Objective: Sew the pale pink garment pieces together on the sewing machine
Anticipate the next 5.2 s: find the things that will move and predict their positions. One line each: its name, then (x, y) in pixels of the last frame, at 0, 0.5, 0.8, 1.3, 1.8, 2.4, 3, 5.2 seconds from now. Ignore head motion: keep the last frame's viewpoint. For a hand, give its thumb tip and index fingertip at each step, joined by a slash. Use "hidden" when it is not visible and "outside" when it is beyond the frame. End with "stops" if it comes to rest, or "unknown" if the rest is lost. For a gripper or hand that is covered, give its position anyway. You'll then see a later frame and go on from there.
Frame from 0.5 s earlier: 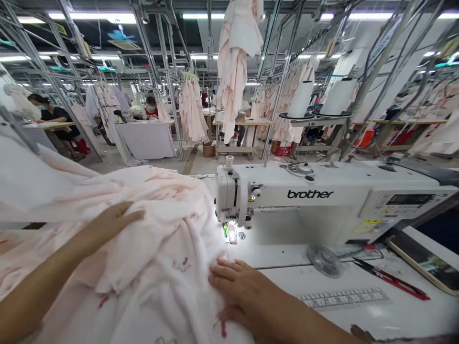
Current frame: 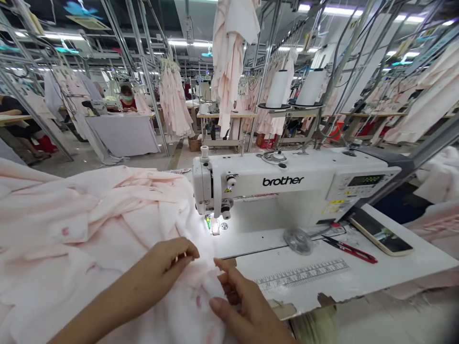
pale pink garment: (115, 244) (126, 234) (132, 231) (127, 233) (118, 232) (117, 233) (116, 232) (144, 215)
left hand: (191, 260)/(198, 269) (198, 267)/(196, 264) (207, 270)/(204, 267) (196, 265)/(200, 266) (191, 260)/(196, 261) (200, 272)/(197, 275) (200, 289)/(199, 282) unknown
right hand: (213, 304)/(211, 266) (223, 319)/(210, 304) (216, 328)/(207, 312) (199, 288)/(205, 261) (202, 279)/(199, 276) (203, 277)/(207, 281) (211, 275)/(210, 266) (215, 246)/(214, 245)

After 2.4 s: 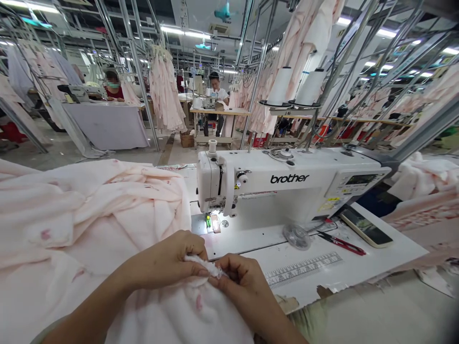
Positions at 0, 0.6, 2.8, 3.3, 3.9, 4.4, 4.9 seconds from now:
pale pink garment: (111, 234) (110, 233) (140, 212) (130, 217) (134, 221) (137, 217) (137, 216)
left hand: (206, 272)/(203, 275) (207, 290)/(204, 282) unknown
right hand: (210, 277)/(213, 281) (219, 275)/(216, 266) (216, 244)/(214, 243) (216, 246)/(210, 240) (222, 260)/(224, 254) (223, 269)/(230, 266) (218, 243)/(222, 241)

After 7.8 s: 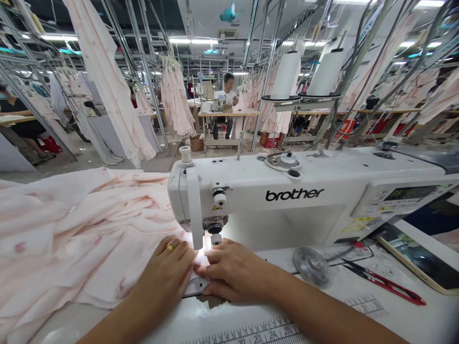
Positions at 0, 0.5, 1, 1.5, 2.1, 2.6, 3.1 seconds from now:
pale pink garment: (97, 237) (101, 235) (98, 236) (100, 235) (102, 229) (98, 232) (94, 231)
left hand: (187, 261)/(196, 264) (194, 268)/(196, 276) (194, 274)/(201, 273) (192, 277)/(207, 273) (181, 265)/(199, 260) (186, 250)/(197, 248) (186, 251)/(198, 245)
right hand: (202, 296)/(199, 276) (206, 297)/(208, 283) (209, 289)/(212, 283) (207, 281)/(211, 274) (205, 277)/(207, 269) (204, 274)/(209, 256) (202, 274)/(209, 256)

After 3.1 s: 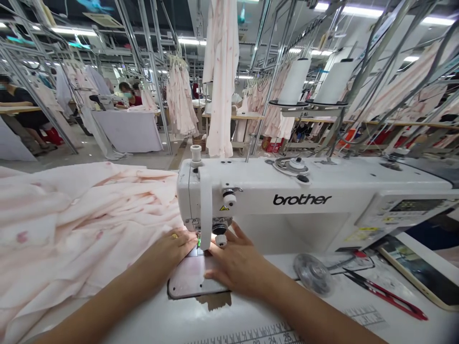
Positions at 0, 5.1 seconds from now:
left hand: (187, 250)/(199, 245) outside
right hand: (203, 275)/(209, 257) outside

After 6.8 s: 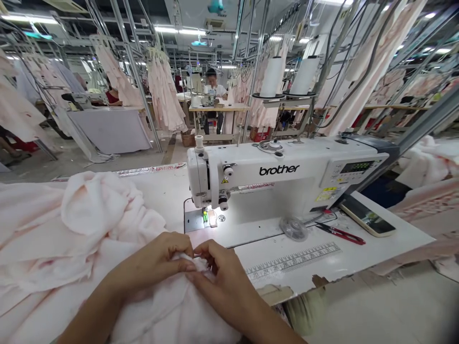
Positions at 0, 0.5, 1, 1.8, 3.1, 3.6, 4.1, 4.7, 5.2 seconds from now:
pale pink garment: (100, 253) (90, 257) (84, 262) (114, 242) (135, 219) (138, 216) (134, 222) (135, 221) (138, 222)
left hand: (198, 263)/(189, 267) (199, 284)/(196, 275) (194, 287)/(194, 285) (187, 240)/(183, 251) unknown
right hand: (192, 279)/(194, 261) (204, 281)/(202, 273) (209, 271)/(194, 263) (209, 272)/(210, 270) (214, 232)/(211, 235) (214, 235)/(208, 234) (215, 255)/(214, 256) (219, 232)/(212, 230) (213, 233)/(217, 234)

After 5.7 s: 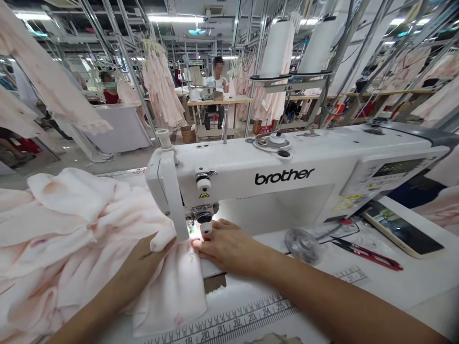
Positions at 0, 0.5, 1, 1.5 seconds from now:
pale pink garment: (90, 248) (94, 246) (78, 253) (74, 253)

